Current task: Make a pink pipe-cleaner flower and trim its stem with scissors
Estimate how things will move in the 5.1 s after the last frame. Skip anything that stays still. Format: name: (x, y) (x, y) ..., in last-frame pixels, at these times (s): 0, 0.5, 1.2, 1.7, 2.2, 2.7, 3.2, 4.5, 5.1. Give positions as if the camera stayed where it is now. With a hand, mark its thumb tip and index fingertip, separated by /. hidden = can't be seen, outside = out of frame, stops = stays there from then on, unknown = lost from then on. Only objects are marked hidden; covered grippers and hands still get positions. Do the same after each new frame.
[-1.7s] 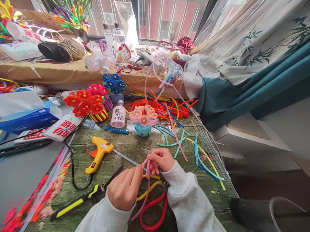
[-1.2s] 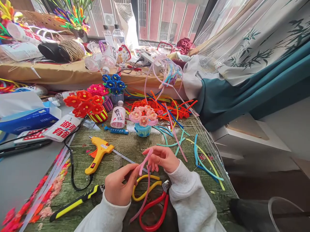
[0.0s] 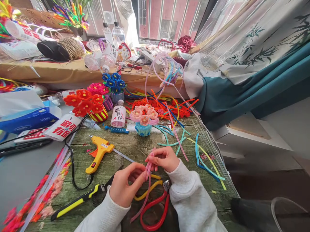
bunch of short pink pipe-cleaner pieces: (149, 166) (150, 165) (148, 166) (146, 172) (145, 172) (145, 168) (143, 163) (139, 175) (138, 183)
left hand: (147, 172)/(148, 173) (144, 174)/(150, 171) (143, 177)/(145, 177) (142, 182)/(144, 182) (136, 179)/(142, 177) (138, 172)/(143, 171) (143, 168)/(142, 172) (138, 164)/(135, 169) (139, 176)/(141, 174)
right hand: (147, 158)/(146, 162) (147, 159)/(146, 166) (143, 160)/(146, 165) (144, 164)/(144, 168) (142, 163)/(143, 165) (144, 156)/(144, 159) (139, 162)/(141, 160) (134, 184)/(139, 186) (133, 194)/(136, 198)

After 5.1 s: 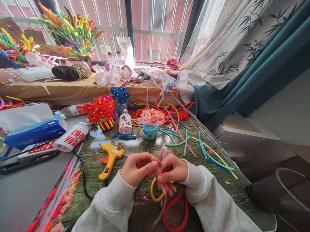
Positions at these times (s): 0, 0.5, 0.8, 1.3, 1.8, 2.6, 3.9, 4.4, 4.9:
bunch of short pink pipe-cleaner pieces: (159, 172) (157, 172) (158, 172) (160, 176) (161, 178) (157, 175) (150, 158) (145, 154) (150, 159)
left hand: (160, 161)/(159, 166) (155, 160)/(152, 170) (156, 161)/(155, 167) (161, 166)/(157, 166) (162, 167)/(156, 169) (161, 161)/(155, 167) (149, 152)/(149, 158) (144, 150)/(142, 151) (149, 151)/(148, 157)
right hand: (157, 180)/(158, 189) (156, 180)/(157, 188) (156, 182)/(159, 188) (160, 189)/(161, 195) (163, 193)/(161, 200) (158, 190)/(154, 197) (148, 167)/(151, 169) (169, 139)/(167, 145) (160, 158)/(166, 160)

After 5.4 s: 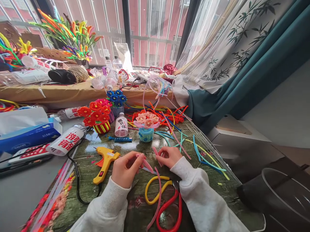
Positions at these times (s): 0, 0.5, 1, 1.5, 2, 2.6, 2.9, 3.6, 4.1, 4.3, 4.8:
bunch of short pink pipe-cleaner pieces: (147, 165) (150, 166) (152, 173) (161, 150) (159, 153) (157, 155) (156, 152) (154, 156) (153, 156) (152, 156) (150, 156)
long pink pipe cleaner: (159, 200) (159, 200) (159, 200) (159, 199) (141, 153) stops
left hand: (144, 156)/(145, 162) (152, 164)/(147, 165) (153, 163)/(149, 163) (161, 185)/(157, 188) (140, 157)/(141, 158) (140, 158)/(143, 159) (139, 159)/(141, 159) (142, 158)/(143, 160) stops
right hand: (156, 158)/(159, 159) (146, 169)/(149, 166) (152, 165)/(150, 178) (158, 151)/(157, 156) (155, 153)/(155, 159) (154, 153)/(156, 164) (154, 153)/(158, 161) (154, 154)/(154, 168) (152, 153)/(153, 162) (151, 154)/(153, 163) (154, 153)/(149, 161)

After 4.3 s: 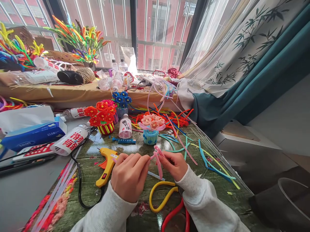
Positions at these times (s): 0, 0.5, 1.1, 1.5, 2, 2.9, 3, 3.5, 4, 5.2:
long pink pipe cleaner: (151, 158) (150, 157) (149, 156) (149, 156) (149, 157) (157, 162) (157, 162) hidden hidden (122, 164)
left hand: (148, 160)/(150, 161) (148, 161)/(150, 161) (147, 160)/(148, 159) (147, 160)/(148, 160) (148, 161)/(149, 160) (154, 166)/(156, 166) (154, 166)/(156, 166) (154, 165)/(158, 157) (155, 167)/(160, 157) (154, 165)/(155, 163)
right hand: (157, 156)/(159, 166) (161, 156)/(155, 164) (163, 151)/(161, 161) (162, 156)/(157, 161) (161, 156)/(158, 150) (159, 161)/(157, 158) (160, 161)/(157, 158) (161, 161)/(157, 160) (160, 161)/(156, 159) (160, 165)/(155, 165)

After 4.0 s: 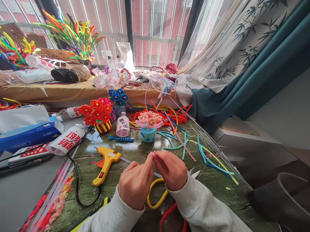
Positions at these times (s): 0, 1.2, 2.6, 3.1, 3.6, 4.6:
bunch of short pink pipe-cleaner pieces: (154, 155) hidden hidden (155, 168) (156, 169) hidden
left hand: (151, 166)/(156, 155) (149, 163)/(151, 161) (153, 171)/(156, 178) (154, 166)/(156, 178) (150, 170)/(153, 174) (152, 167)/(155, 171)
right hand: (156, 159)/(152, 157) (156, 163)/(152, 164) (153, 175)/(155, 172) (158, 166)/(158, 172) (154, 167)/(155, 168) (156, 166)/(155, 168)

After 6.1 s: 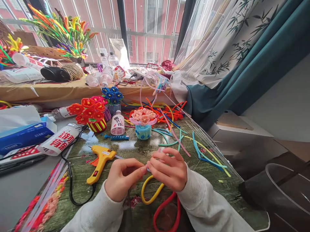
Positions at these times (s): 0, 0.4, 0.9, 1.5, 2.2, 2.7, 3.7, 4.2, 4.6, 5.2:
bunch of short pink pipe-cleaner pieces: (148, 168) (157, 156) (149, 148) (143, 145) (154, 144) (154, 145) (159, 137) (147, 147) (144, 151) (151, 152)
long pink pipe cleaner: (123, 162) (133, 163) (145, 163) (151, 172) (151, 162) (147, 200) (159, 170) (143, 193) (143, 198) (138, 193)
left hand: (148, 168)/(146, 178) (148, 171)/(143, 182) (144, 164)/(146, 165) (148, 164)/(153, 167) (150, 164)/(151, 166) (156, 166)/(155, 182) (162, 186)/(160, 194) (142, 158)/(142, 160) (140, 159)/(138, 160) (144, 171)/(149, 170)
right hand: (152, 167)/(151, 170) (156, 176)/(154, 177) (146, 165)/(143, 158) (148, 158)/(147, 158) (150, 157)/(153, 161) (152, 159)/(154, 162) (158, 147)/(157, 152) (144, 164)/(146, 165) (145, 164)/(146, 165) (152, 155)/(148, 158)

